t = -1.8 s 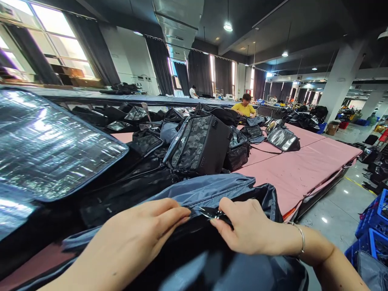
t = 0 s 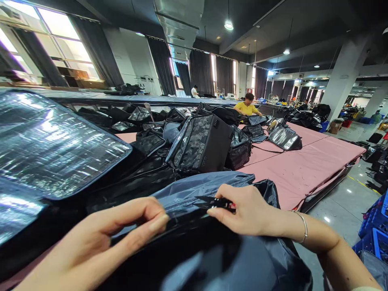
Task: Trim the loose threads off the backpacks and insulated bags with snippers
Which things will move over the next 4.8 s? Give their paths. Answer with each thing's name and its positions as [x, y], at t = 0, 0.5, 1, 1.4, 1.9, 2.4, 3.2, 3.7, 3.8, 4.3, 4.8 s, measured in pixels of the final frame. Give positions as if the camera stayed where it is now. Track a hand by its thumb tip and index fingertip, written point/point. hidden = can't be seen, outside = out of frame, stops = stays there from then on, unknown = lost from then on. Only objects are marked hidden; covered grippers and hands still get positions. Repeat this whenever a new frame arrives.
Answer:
black thread snippers with red loop: [217, 203] [212, 192] [206, 194] [204, 196] [202, 196] [203, 196] [202, 196] [201, 196] [202, 190] [220, 251] [228, 282]
camouflage backpack with gray lining: [206, 241] [205, 240] [204, 238] [202, 239] [201, 240] [202, 243] [201, 243] [198, 243] [197, 245] [189, 248] [178, 256]
left hand: [168, 218]/[156, 237] [183, 201]/[179, 205] [186, 196]/[180, 209] [189, 199]/[181, 212] [187, 197]/[182, 211] [187, 197]/[183, 211] [188, 198]/[182, 212] [187, 198]/[183, 210] [186, 196]/[180, 209] [181, 208]/[180, 202] [182, 191]/[181, 197]
right hand: [209, 215]/[217, 204] [214, 193]/[212, 188] [210, 196]/[206, 192] [206, 198]/[203, 194] [205, 197]/[204, 195] [204, 197]/[204, 195] [202, 199]/[203, 196] [203, 196]/[203, 194] [205, 190]/[204, 188] [220, 236]/[207, 235] [238, 264]/[234, 265]

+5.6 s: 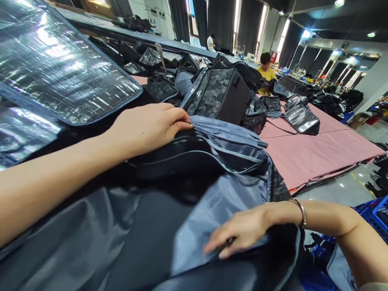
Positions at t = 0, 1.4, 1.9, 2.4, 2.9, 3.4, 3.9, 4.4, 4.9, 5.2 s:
black thread snippers with red loop: [228, 242] hidden hidden [255, 240] [267, 232] [270, 233] [277, 248] [275, 240] stops
camouflage backpack with gray lining: [176, 214] hidden [208, 205] [221, 202] [225, 203] [220, 205] [222, 207] stops

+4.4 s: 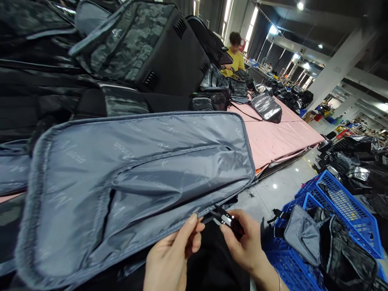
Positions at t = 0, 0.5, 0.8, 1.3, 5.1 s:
black thread snippers with red loop: [227, 219] [228, 218] [228, 218] [226, 215] [256, 174]
camouflage backpack with gray lining: [139, 192] [137, 191] [137, 190] [137, 193] [208, 148]

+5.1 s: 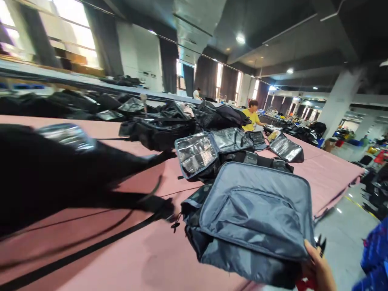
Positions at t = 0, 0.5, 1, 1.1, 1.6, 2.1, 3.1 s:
black thread snippers with red loop: [319, 249] [312, 261] outside outside [349, 284] [322, 237] outside
camouflage backpack with gray lining: [252, 214] [249, 214] [263, 247] [260, 246] [264, 260] [243, 260] [240, 249]
right hand: [304, 243]/[308, 256] [299, 247]/[304, 258] [333, 290]/[320, 276] [325, 290]/[319, 280] [337, 277]/[338, 288] [312, 238]/[316, 247] outside

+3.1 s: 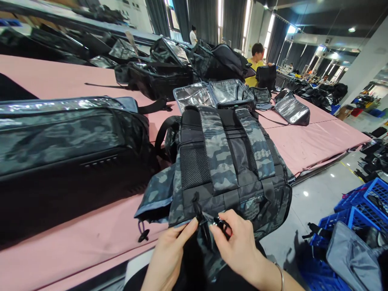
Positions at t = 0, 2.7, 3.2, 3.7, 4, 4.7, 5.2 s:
black thread snippers with red loop: [217, 222] [287, 217] [264, 219] [259, 209] [261, 210] [276, 196] [262, 174]
camouflage backpack with gray lining: [224, 174] [218, 163] [202, 160] [197, 161] [204, 165] [206, 162] [210, 164]
left hand: [200, 221]/[200, 220] [212, 194]/[218, 190] [174, 212]/[164, 207] [246, 225]/[242, 235] [246, 218]/[246, 221] [211, 235]/[201, 241] [163, 164]/[163, 153]
right hand: [214, 228]/[216, 224] [281, 207]/[283, 213] [255, 213]/[259, 204] [251, 206]/[255, 206] [254, 205]/[255, 204] [269, 191]/[271, 190] [256, 169]/[252, 172]

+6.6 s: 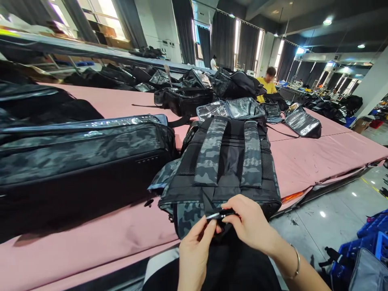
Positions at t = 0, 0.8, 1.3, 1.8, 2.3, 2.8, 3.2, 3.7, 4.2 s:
black thread snippers with red loop: [221, 214] [230, 207] [224, 215] [223, 213] [274, 217] [257, 223] [258, 221] [257, 229] [247, 221]
left hand: [217, 221]/[216, 224] [213, 223]/[203, 219] [211, 226]/[210, 217] [212, 225]/[211, 215] [235, 228]/[229, 209] [239, 217]/[232, 211] [240, 219]/[233, 214] [233, 230]/[233, 237] [226, 236]/[226, 225]
right hand: [227, 216]/[222, 212] [229, 210]/[224, 206] [229, 218]/[225, 214] [227, 214]/[223, 214] [269, 216]/[268, 210] [256, 229]/[256, 220] [258, 223]/[256, 218] [245, 233]/[247, 223] [237, 223]/[237, 228]

